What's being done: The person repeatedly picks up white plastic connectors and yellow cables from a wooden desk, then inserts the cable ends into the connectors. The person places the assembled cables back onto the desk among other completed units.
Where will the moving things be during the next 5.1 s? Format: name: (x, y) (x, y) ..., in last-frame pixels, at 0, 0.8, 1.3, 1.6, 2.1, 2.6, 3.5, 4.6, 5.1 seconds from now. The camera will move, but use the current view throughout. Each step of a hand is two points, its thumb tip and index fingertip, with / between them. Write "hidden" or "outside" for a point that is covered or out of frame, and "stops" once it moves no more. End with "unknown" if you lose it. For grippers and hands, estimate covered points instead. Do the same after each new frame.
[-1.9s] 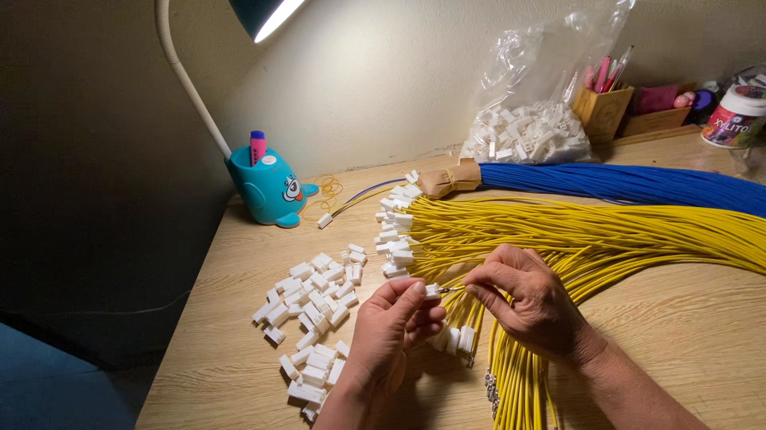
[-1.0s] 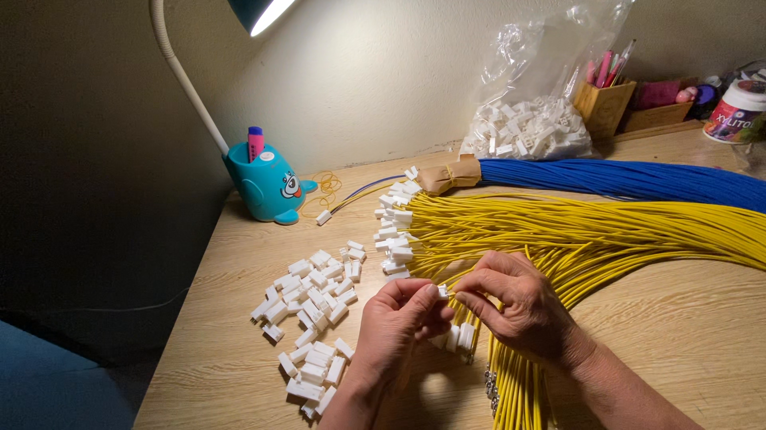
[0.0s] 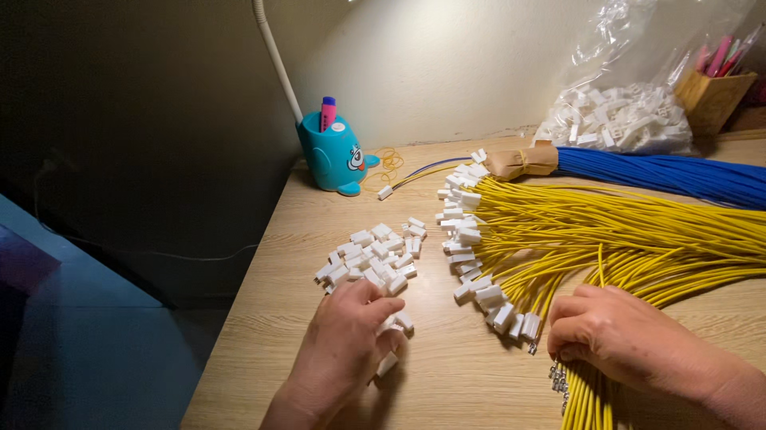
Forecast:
white plastic connector: hidden (503, 271) (510, 288) (517, 292) (527, 294) (525, 298) (528, 296) hidden hidden
yellow cable: (558, 357) (557, 276) (540, 292) (536, 297) (543, 296) (541, 301) (541, 301) hidden hidden
left hand: (397, 337)/(403, 303) (497, 263)/(498, 254) (502, 281)/(497, 281) (507, 284)/(500, 279) (518, 288)/(510, 287) (521, 294)/(511, 292) (524, 293)/(514, 290) (505, 331)/(523, 323) (375, 332)/(377, 311)
right hand: (555, 353)/(560, 362) (565, 283)/(558, 279) (547, 300)/(542, 295) (546, 300)/(546, 294) (546, 301)/(545, 283) (547, 297)/(552, 300) (546, 299)/(546, 299) (614, 325)/(593, 320) (549, 303)/(542, 292)

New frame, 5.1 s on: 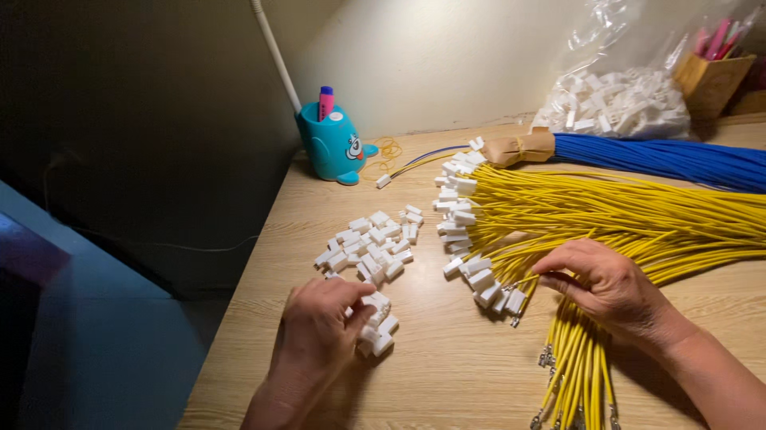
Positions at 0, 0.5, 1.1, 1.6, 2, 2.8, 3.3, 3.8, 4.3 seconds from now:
white plastic connector: hidden (389, 348) (512, 270) (501, 272) (511, 277) (510, 281) (515, 275) (518, 274) (494, 264)
yellow cable: (529, 278) (537, 288) (550, 265) (550, 264) (548, 274) (546, 275) (544, 275) (543, 275) (531, 254)
left hand: (372, 310)/(373, 290) (397, 361)/(382, 350) (508, 270)/(511, 263) (493, 255)/(507, 262) (510, 286)/(510, 267) (513, 290)/(512, 267) (517, 286)/(504, 256) (520, 287)/(512, 263) (486, 295)/(488, 259)
right hand: (541, 283)/(535, 273) (549, 290)/(545, 284) (563, 269)/(559, 264) (561, 267)/(552, 258) (560, 277)/(554, 267) (568, 273)/(562, 268) (554, 277)/(555, 269) (550, 276)/(554, 272) (564, 303)/(554, 291)

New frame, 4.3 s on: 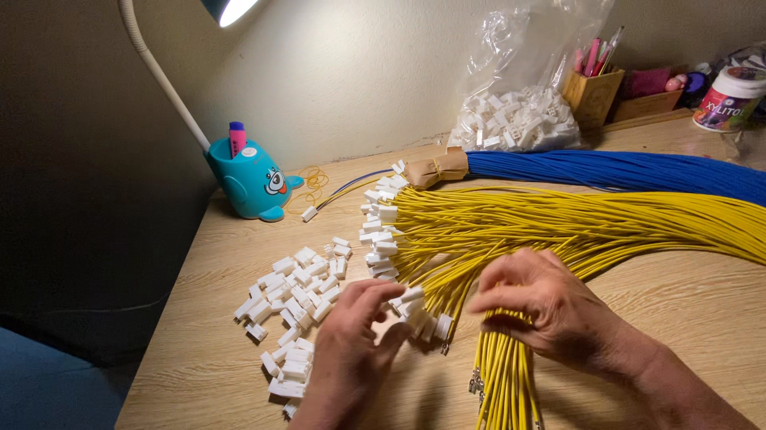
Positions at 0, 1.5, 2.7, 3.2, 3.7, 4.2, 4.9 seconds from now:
white plastic connector: hidden (438, 310) (415, 307) (418, 306) (426, 310) (425, 313) (409, 385)
yellow cable: hidden (470, 294) (455, 306) (463, 302) (460, 307) (452, 315) (452, 363)
left hand: (408, 329)/(405, 292) (442, 327)/(440, 299) (409, 301)/(419, 290) (412, 300)/(417, 294) (425, 310)/(426, 302) (424, 312)/(425, 306) (309, 322)/(313, 306)
right hand: (480, 326)/(469, 315) (490, 297)/(483, 289) (470, 308)/(467, 307) (482, 305)/(478, 298) (474, 310)/(472, 303) (460, 317)/(462, 312) (460, 340)/(449, 326)

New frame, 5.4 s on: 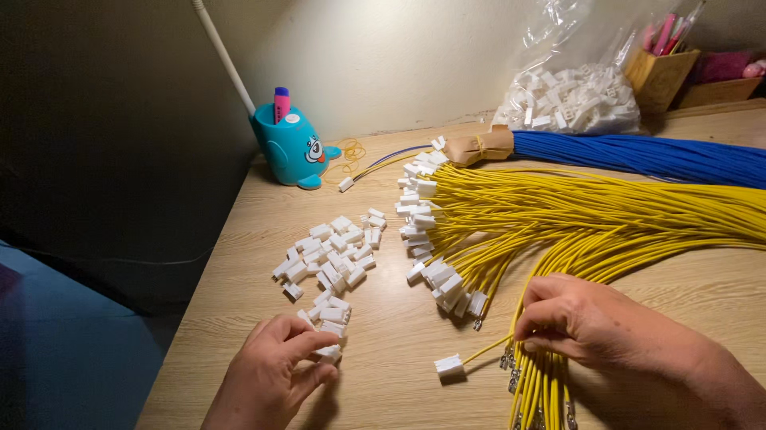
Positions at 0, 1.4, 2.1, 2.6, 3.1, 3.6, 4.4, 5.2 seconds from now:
white plastic connector: (327, 351) (472, 285) (464, 274) (459, 272) (469, 275) (472, 273) (477, 279) hidden
yellow cable: hidden (510, 254) (497, 266) (494, 264) (488, 272) (488, 272) (486, 278) hidden
left hand: (335, 370)/(338, 340) (476, 290)/(478, 282) (457, 279)/(465, 269) (451, 280)/(457, 267) (463, 283)/(465, 271) (467, 278)/(469, 274) (477, 286)/(475, 278) (339, 313)/(339, 289)
right hand: (519, 345)/(519, 348) (520, 257)/(515, 255) (512, 266)/(513, 260) (511, 262)/(509, 261) (499, 275)/(497, 268) (493, 272)/(493, 270) (485, 278)/(486, 278) (494, 344)/(497, 335)

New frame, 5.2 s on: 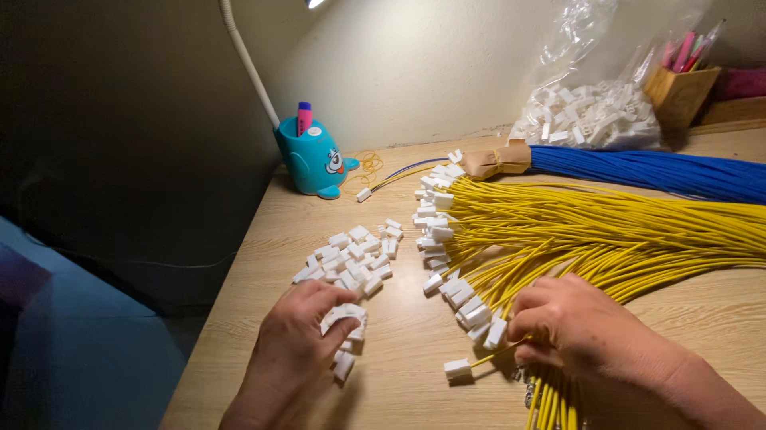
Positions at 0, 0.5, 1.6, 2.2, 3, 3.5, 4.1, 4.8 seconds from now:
yellow cable: (503, 350) (488, 343) hidden hidden hidden hidden hidden hidden
white plastic connector: hidden (344, 358) (444, 266) (456, 281) (470, 298) (469, 292) stops
yellow cable: hidden hidden hidden hidden hidden (518, 332) (507, 292) (504, 291)
left hand: (359, 320)/(359, 297) (367, 374)/(346, 348) (455, 276)/(462, 254) (477, 307)/(484, 290) (471, 297)/(474, 280) (460, 288)/(466, 278) (454, 275)/(463, 294) (458, 271)/(471, 295)
right hand: (513, 358)/(516, 349) (508, 340)/(501, 341) (496, 292)/(495, 283) (537, 331)/(532, 337) (542, 356)/(540, 365) (520, 327)/(530, 328) (516, 293)/(508, 287) (517, 292)/(514, 290)

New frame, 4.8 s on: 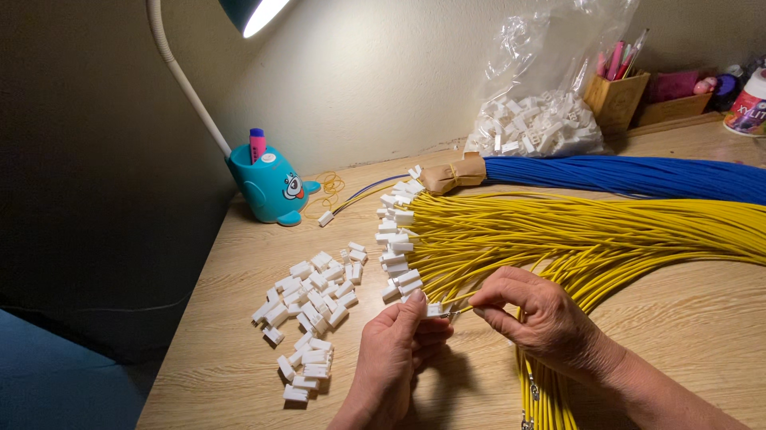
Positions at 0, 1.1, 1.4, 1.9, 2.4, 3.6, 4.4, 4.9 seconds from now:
white plastic connector: hidden hidden hidden hidden (309, 375) (450, 322) (445, 328) (445, 330)
yellow cable: hidden hidden hidden hidden (483, 349) (493, 310) (478, 322) (480, 319)
left hand: (418, 293)/(433, 317) (433, 292)/(442, 318) (435, 292)/(447, 319) (436, 309)/(428, 309) (317, 400)/(322, 368) (453, 337)/(451, 312) (448, 347)/(446, 319) (447, 348)/(447, 319)
right hand: (476, 310)/(472, 309) (467, 314)/(473, 316) (464, 316)/(474, 321) (509, 352)/(494, 353) (487, 344)/(486, 334) (497, 310)/(478, 304) (490, 321)/(484, 316) (493, 320)/(485, 314)

